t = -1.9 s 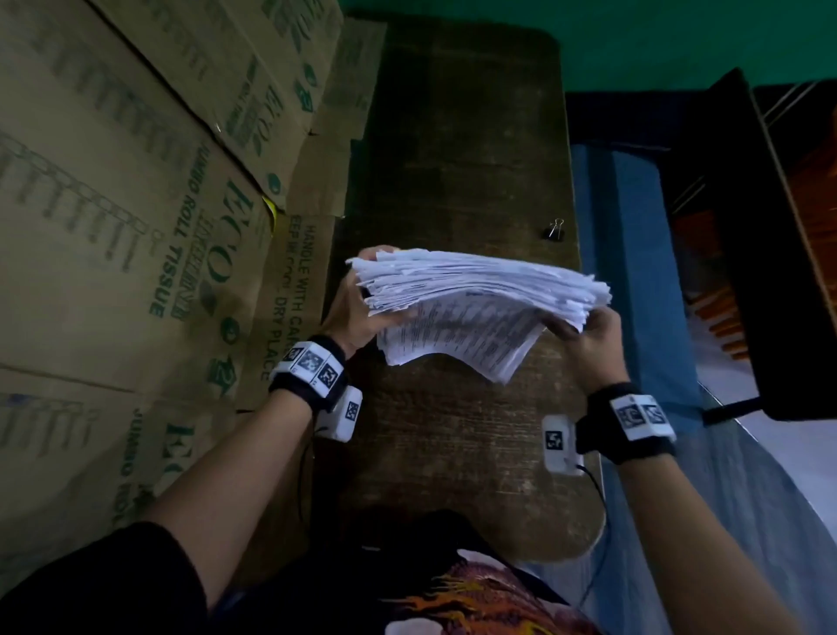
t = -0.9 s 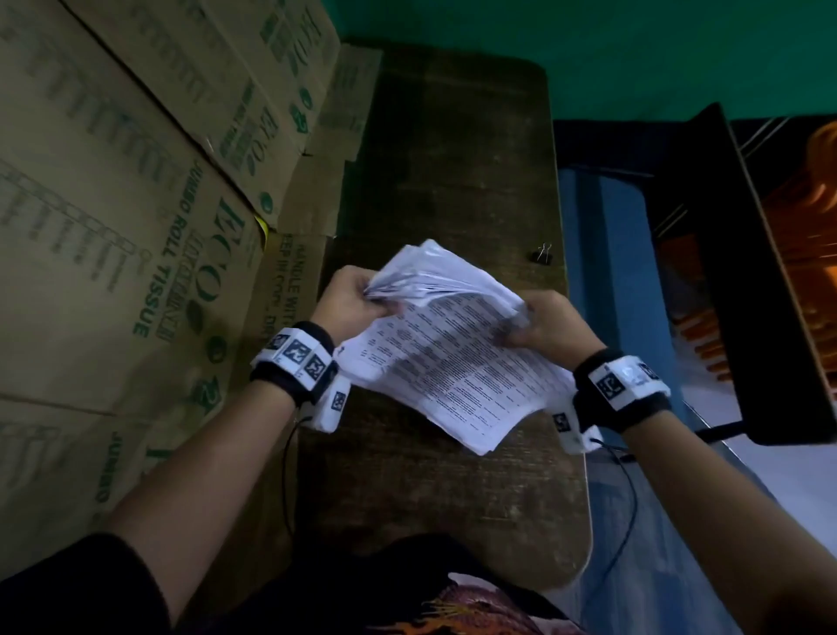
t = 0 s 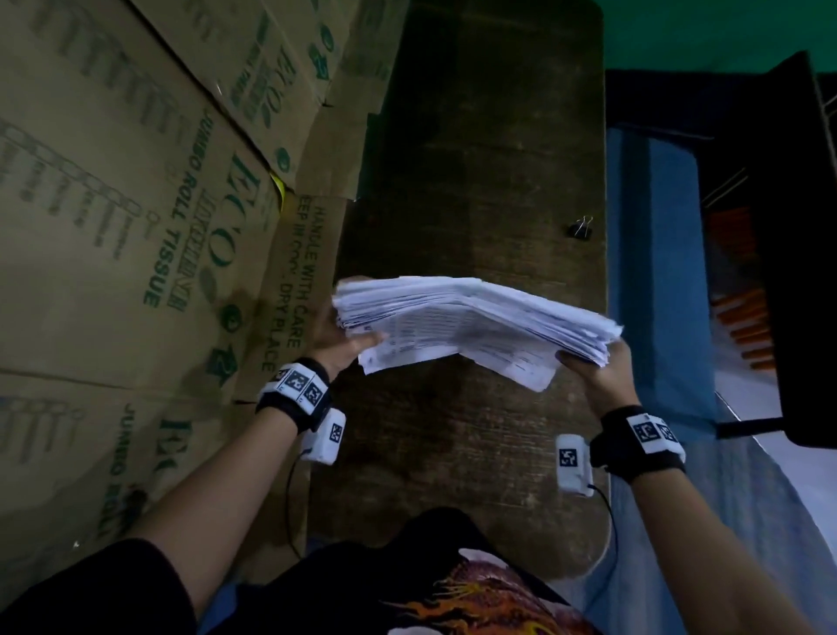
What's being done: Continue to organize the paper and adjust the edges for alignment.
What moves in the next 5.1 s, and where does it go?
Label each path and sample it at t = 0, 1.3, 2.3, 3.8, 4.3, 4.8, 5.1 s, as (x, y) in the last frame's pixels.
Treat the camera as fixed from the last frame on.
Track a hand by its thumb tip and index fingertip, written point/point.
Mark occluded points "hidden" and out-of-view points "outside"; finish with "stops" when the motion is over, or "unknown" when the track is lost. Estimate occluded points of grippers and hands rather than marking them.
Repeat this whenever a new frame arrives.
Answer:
thick stack of printed papers: (473, 321) (492, 299) (497, 278) (476, 386) (478, 388) (494, 387) (498, 388)
left hand: (387, 336)/(368, 296) (458, 262)/(455, 245) (442, 279)/(423, 242) (399, 385)/(392, 359) (395, 395)/(393, 372) (408, 387)/(399, 363) (413, 408)/(397, 360)
right hand: (557, 353)/(567, 327) (580, 292)/(577, 270) (549, 294)/(567, 270) (433, 347)/(392, 346) (462, 345)/(449, 354) (474, 342)/(478, 348) (477, 345)/(476, 352)

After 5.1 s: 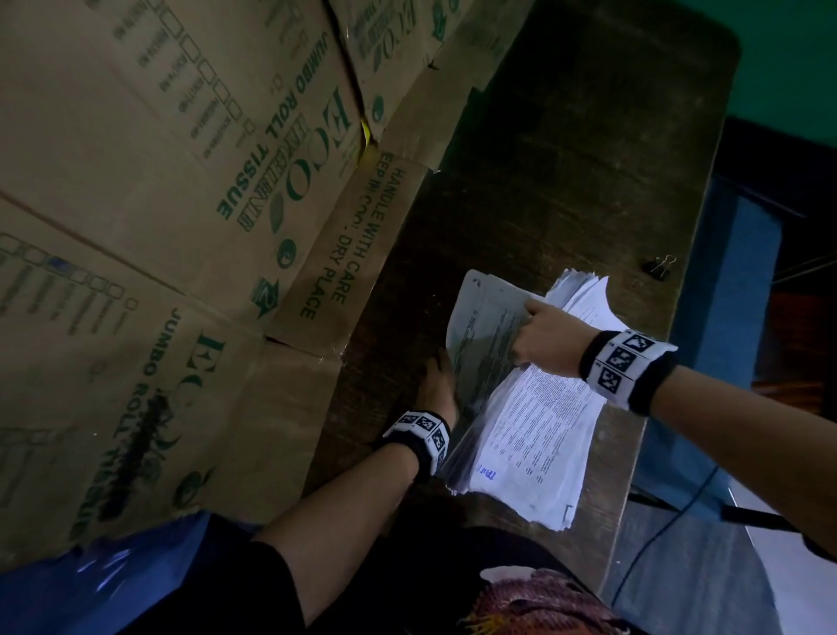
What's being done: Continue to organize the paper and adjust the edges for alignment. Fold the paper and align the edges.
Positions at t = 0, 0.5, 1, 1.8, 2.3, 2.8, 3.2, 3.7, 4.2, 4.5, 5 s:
thick stack of printed papers: (536, 403) (539, 404) (542, 400) (549, 398) (548, 396) (527, 392) (525, 387) (519, 390) (529, 382) (623, 302) (594, 317)
left hand: (440, 397)/(437, 345) (458, 387)/(439, 353) (441, 377)/(433, 363) (449, 372)/(453, 352) (447, 386)/(445, 384) (457, 399)/(457, 390) (466, 393)/(449, 390) (489, 375)/(458, 354) (484, 365)/(484, 340) (505, 309)/(515, 281) (524, 306)/(517, 254)
right hand: (530, 354)/(525, 360) (541, 352)/(532, 364) (542, 355)/(543, 363) (565, 347)/(553, 360) (508, 352)/(499, 350) (474, 340)/(445, 325) (569, 419)/(597, 418) (571, 404)/(608, 414) (567, 393)/(578, 389) (664, 374)/(684, 378) (645, 370)/(675, 330)

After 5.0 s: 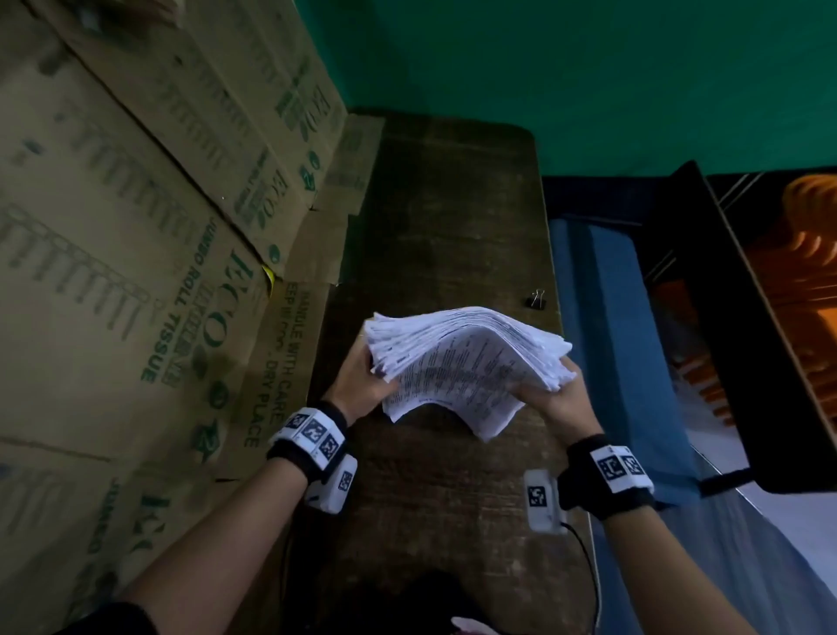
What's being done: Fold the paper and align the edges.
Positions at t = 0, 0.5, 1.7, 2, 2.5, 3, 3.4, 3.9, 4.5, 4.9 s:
thick stack of printed papers: (464, 360) (461, 351) (445, 386) (438, 399) (445, 379) (447, 371) (452, 437) stops
left hand: (411, 371)/(396, 333) (402, 341)/(392, 308) (410, 356)/(403, 356) (361, 369)/(359, 349) (362, 385)/(354, 357) (361, 380)/(352, 356) (384, 486)/(374, 453) (351, 485)/(359, 492) (347, 490)/(358, 485) (368, 482)/(371, 497)
right hand: (512, 387)/(524, 349) (515, 365)/(524, 337) (469, 367)/(471, 354) (533, 410)/(539, 382) (532, 398)/(528, 387) (523, 351)/(528, 338) (475, 352)/(470, 337) (395, 465)/(360, 453) (395, 484)/(357, 469) (416, 483)/(387, 492)

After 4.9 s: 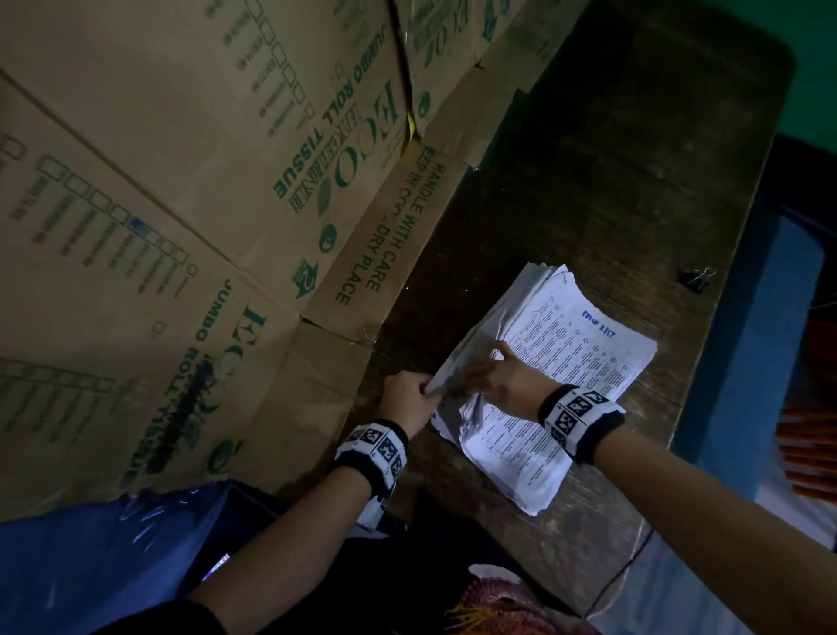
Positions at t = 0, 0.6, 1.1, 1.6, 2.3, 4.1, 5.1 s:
thick stack of printed papers: (543, 382) (554, 389) (563, 385) (551, 382) (546, 377) (553, 376) (540, 379)
left hand: (444, 386)/(442, 401) (448, 392)/(426, 368) (446, 398)/(444, 390) (431, 408)/(436, 397) (429, 405)/(438, 394) (436, 411)/(434, 402) (511, 339)/(492, 319)
right hand: (490, 409)/(461, 405) (524, 395)/(498, 414) (545, 388)/(528, 410) (477, 396)/(444, 398) (474, 396)/(434, 383) (502, 400)/(472, 387) (584, 374)/(607, 386)

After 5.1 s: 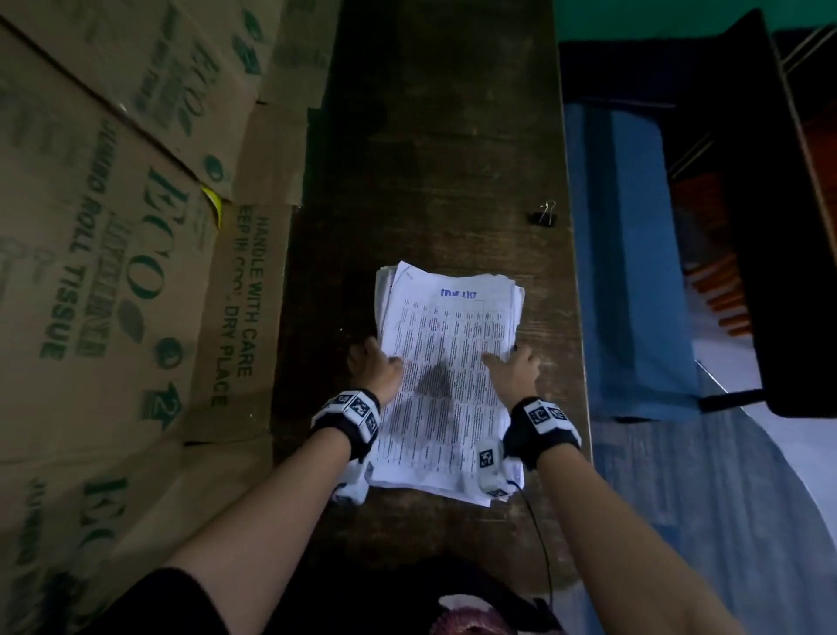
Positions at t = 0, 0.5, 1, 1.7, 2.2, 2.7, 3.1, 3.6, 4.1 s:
thick stack of printed papers: (445, 380) (459, 372) (459, 321) (459, 353) (465, 326) (450, 360) (438, 364) (454, 317) (456, 331)
left hand: (398, 360)/(376, 346) (420, 361)/(403, 349) (383, 340)/(365, 299) (389, 351)/(362, 310) (404, 325)/(387, 292) (397, 354)/(394, 252) (360, 336)/(351, 303) unknown
right hand: (481, 354)/(510, 352) (499, 365)/(511, 344) (540, 344)/(553, 313) (532, 357)/(546, 317) (514, 356)/(525, 329) (499, 320)/(501, 312) (552, 383)/(564, 357) (535, 364)/(549, 362) (545, 368)/(560, 334)

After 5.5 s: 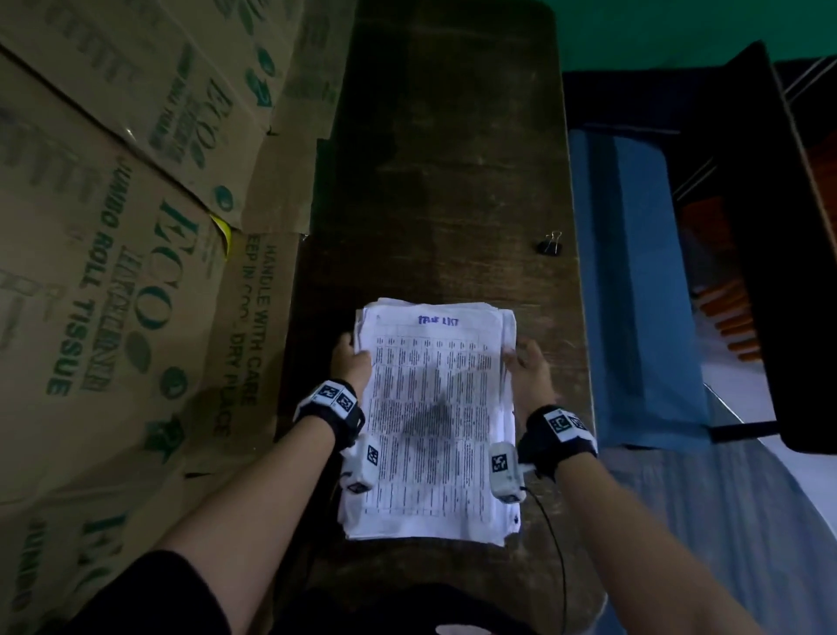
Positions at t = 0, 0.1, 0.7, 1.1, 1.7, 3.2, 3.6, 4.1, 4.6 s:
thick stack of printed papers: (433, 419) (435, 416) (440, 413) (440, 414) (453, 415) (430, 461) stops
thin sheaf of printed papers: hidden hidden hidden hidden hidden (455, 324) (437, 341) (465, 354) (435, 341)
left hand: (364, 353)/(366, 338) (366, 354)/(364, 337) (505, 356)/(466, 338) (496, 348)/(471, 335) (474, 349)/(461, 319) (389, 361)/(377, 338) (366, 360)/(358, 337) (374, 341)/(374, 329) (370, 370)/(340, 340)
right hand: (502, 351)/(505, 350) (501, 347)/(502, 351) (505, 346)/(503, 351) (500, 344)/(499, 349) (489, 386)/(489, 381) (513, 366)/(541, 330) (491, 375)/(502, 362) (509, 362)/(515, 354) (473, 398)/(475, 374)

